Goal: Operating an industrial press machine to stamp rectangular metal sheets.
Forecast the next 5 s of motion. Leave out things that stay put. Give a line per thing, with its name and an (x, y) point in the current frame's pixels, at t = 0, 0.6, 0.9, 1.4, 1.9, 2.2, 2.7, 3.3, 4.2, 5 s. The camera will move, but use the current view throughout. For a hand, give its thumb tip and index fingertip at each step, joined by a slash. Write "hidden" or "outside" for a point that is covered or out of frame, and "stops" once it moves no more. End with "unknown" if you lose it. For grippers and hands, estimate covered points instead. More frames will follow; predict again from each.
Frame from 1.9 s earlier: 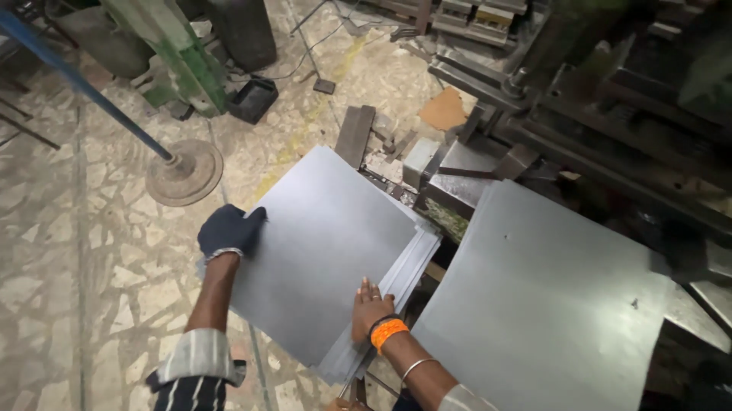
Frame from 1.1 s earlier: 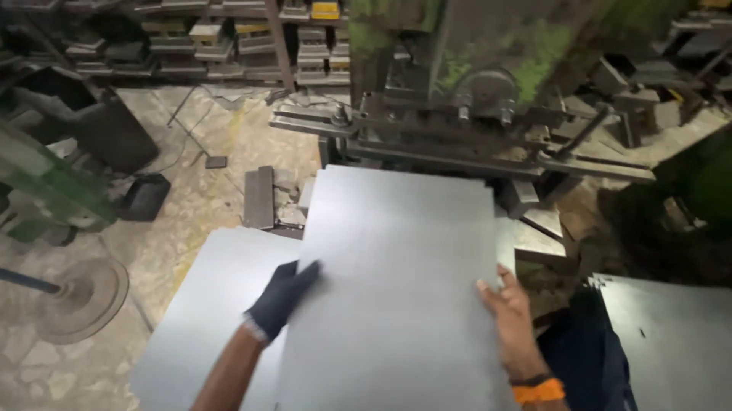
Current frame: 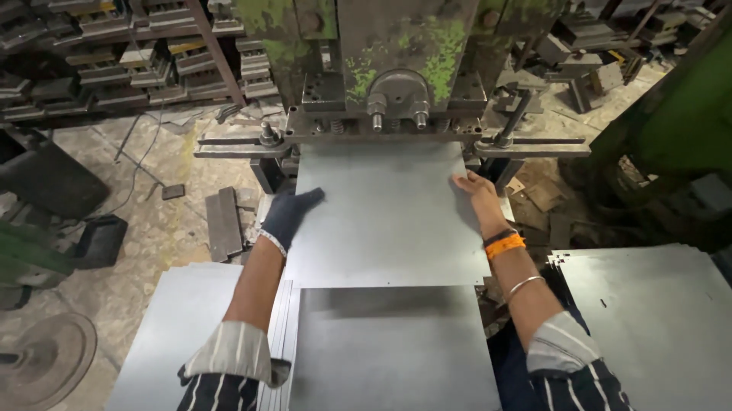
grey rectangular metal sheet: (383, 203) (387, 207) (384, 207) (382, 213) (379, 304) (369, 314) stops
grey rectangular metal sheet: (194, 340) (194, 340) (194, 340) (194, 340) (194, 340) (194, 340) (194, 340) (151, 378) (390, 235) (387, 212)
left hand: (328, 196)/(320, 189) (324, 194)/(313, 193) (325, 192)/(308, 197) (334, 191)/(311, 197) (308, 313)/(290, 286) (244, 294)/(237, 281) (175, 346)/(141, 339) (53, 354)/(50, 387) (323, 244)/(301, 225) (328, 201)/(312, 197)
right hand: (457, 178)/(459, 172) (455, 175)/(456, 176) (456, 180)/(457, 182) (450, 180)/(450, 179) (459, 282)/(462, 256) (448, 284)/(453, 257) (246, 346)/(235, 333) (236, 347)/(248, 313) (463, 224)/(470, 208) (458, 189)/(459, 181)

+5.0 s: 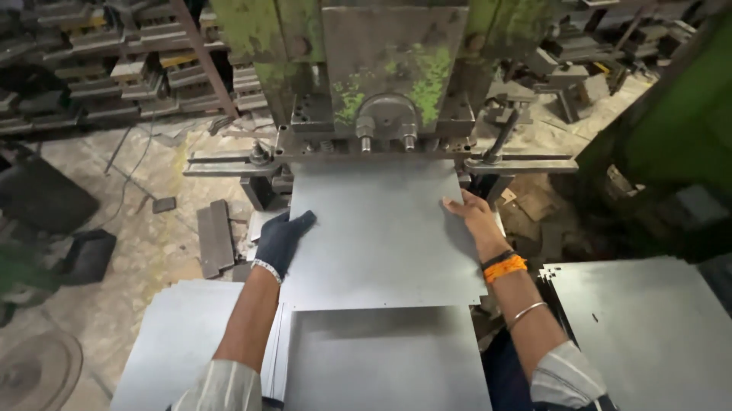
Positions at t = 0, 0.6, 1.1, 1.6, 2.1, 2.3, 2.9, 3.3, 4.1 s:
grey rectangular metal sheet: (380, 226) (377, 222) (383, 224) (371, 322) (363, 323) stops
grey rectangular metal sheet: (194, 348) (194, 348) (194, 348) (194, 348) (194, 348) (194, 348) (194, 348) (195, 383) (201, 331)
left hand: (318, 216)/(303, 212) (320, 208)/(303, 207) (323, 209)/(307, 202) (294, 338)/(280, 303) (217, 309)/(209, 295) (184, 334)/(150, 320) (129, 364)/(102, 368) (133, 359)/(93, 385) (88, 328)/(103, 349)
right hand: (452, 203)/(453, 195) (448, 200)/(452, 193) (447, 198)/(451, 184) (445, 314)/(447, 282) (261, 331)/(258, 307) (223, 341)/(238, 316) (229, 358)/(244, 340) (220, 386)/(232, 357) (278, 315)/(295, 296)

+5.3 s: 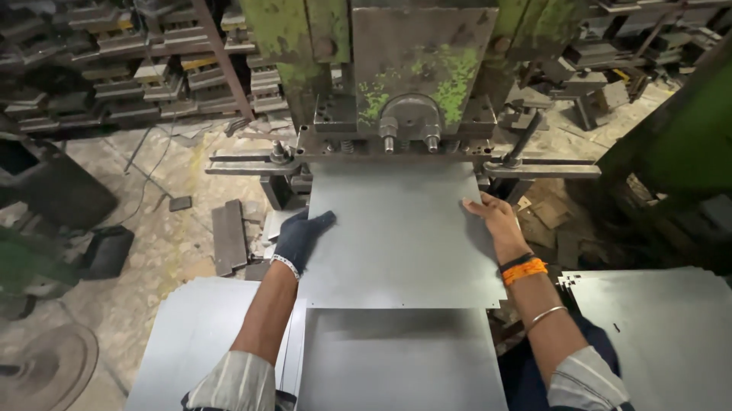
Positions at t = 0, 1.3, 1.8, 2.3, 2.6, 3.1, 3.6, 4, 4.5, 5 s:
grey rectangular metal sheet: (398, 228) (402, 312) (392, 306) stops
grey rectangular metal sheet: (212, 346) (212, 346) (212, 346) (212, 346) (212, 346) (180, 392) (204, 382) (150, 410) (288, 309) (397, 235)
left hand: (339, 217)/(325, 213) (324, 329)/(305, 283) (328, 321)/(309, 287) (285, 316)/(277, 300) (184, 348)/(134, 356) (114, 361)/(96, 375) (155, 360)/(109, 374) (68, 371)/(62, 400) (184, 318)/(201, 303) (328, 236)/(317, 226)
right hand: (461, 203)/(465, 199) (472, 309)/(481, 276) (357, 305)/(355, 272) (246, 314)/(244, 290) (239, 331)/(240, 316) (240, 346)/(232, 333) (222, 378)/(215, 373) (241, 370)/(232, 366) (374, 313)/(378, 289) (463, 222)/(463, 213)

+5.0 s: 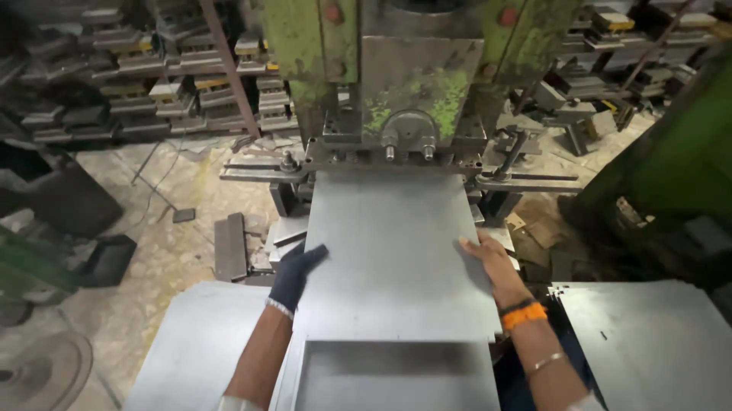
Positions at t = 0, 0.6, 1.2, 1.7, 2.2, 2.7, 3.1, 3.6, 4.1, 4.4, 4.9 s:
grey rectangular metal sheet: (395, 249) (401, 231) (396, 233) (384, 275) (352, 322) stops
grey rectangular metal sheet: (206, 352) (206, 352) (206, 352) (206, 352) (206, 352) (204, 392) (174, 401) (306, 301) (396, 238) (401, 223) (390, 230)
left hand: (327, 249)/(317, 240) (342, 218)/(325, 214) (336, 216)/(323, 208) (319, 264)/(310, 263) (318, 282)/(295, 259) (159, 366)/(98, 396) (102, 369)/(95, 393) (232, 287)/(240, 284) (334, 243)/(322, 228) (347, 216)/(329, 215) (334, 219)/(320, 216)
right hand: (459, 238)/(459, 230) (470, 217)/(472, 212) (463, 217)/(465, 211) (451, 275)/(472, 251) (374, 306)/(383, 264) (265, 342)/(256, 318) (280, 343)/(267, 329) (386, 306)/(412, 285) (460, 232)/(460, 217) (459, 212)/(462, 203) (454, 217)/(457, 213)

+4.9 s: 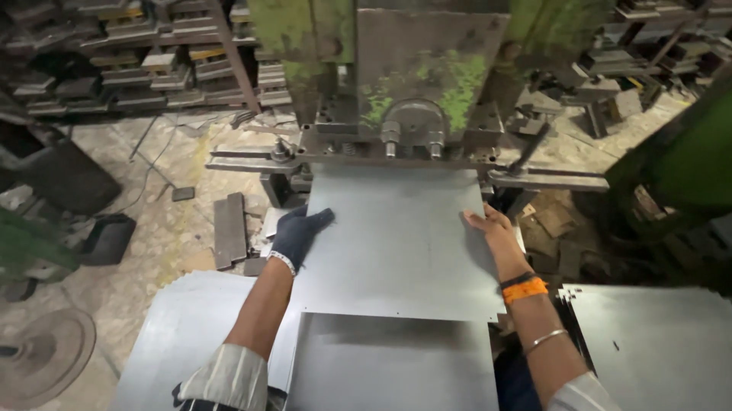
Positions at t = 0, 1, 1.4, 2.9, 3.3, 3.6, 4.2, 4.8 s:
grey rectangular metal sheet: (397, 234) (400, 294) (405, 351) (405, 351) (405, 351) (405, 351) (405, 351) hidden
grey rectangular metal sheet: (204, 340) (204, 340) (149, 410) (419, 229) (419, 226) (415, 226) (412, 235) (404, 322)
left hand: (335, 214)/(320, 209) (202, 342)/(150, 345) (91, 384)/(82, 406) (357, 201)/(344, 202) (354, 200)/(341, 201) (356, 202)/(340, 201) (352, 204)/(339, 202) (326, 296)/(302, 276)
right hand: (471, 215)/(475, 209) (493, 301)/(494, 274) (520, 318)/(529, 293) (488, 208)/(491, 203) (486, 206)/(491, 204) (478, 203)/(483, 199) (480, 210)/(484, 200) (475, 318)/(511, 297)

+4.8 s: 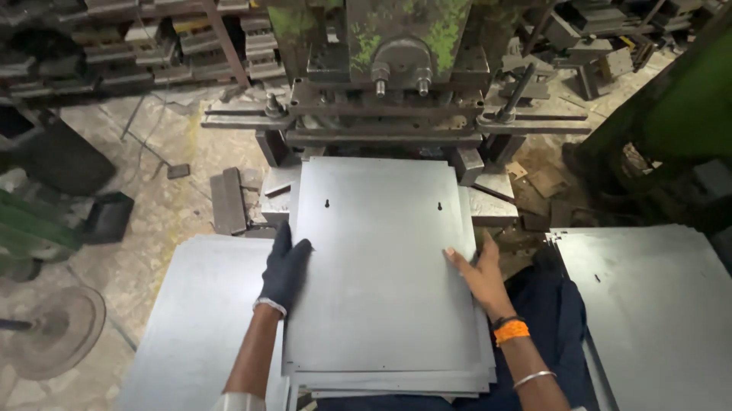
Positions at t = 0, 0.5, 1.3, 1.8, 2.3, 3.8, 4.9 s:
grey rectangular metal sheet: (383, 257) (392, 273) (389, 265) stops
grey rectangular metal sheet: (206, 322) (206, 322) (206, 322) (207, 323) (183, 327) (393, 193) (373, 174)
left hand: (309, 236)/(286, 222) (342, 247)/(306, 217) (243, 264)/(217, 253) (153, 305)/(135, 317) (161, 294)/(134, 317) (330, 197)/(320, 190) (325, 160)/(310, 162)
right hand: (449, 252)/(484, 234) (442, 258)/(470, 234) (283, 296)/(281, 265) (271, 295)/(262, 281) (276, 302)/(273, 298) (475, 192)/(473, 175) (462, 165)/(462, 156)

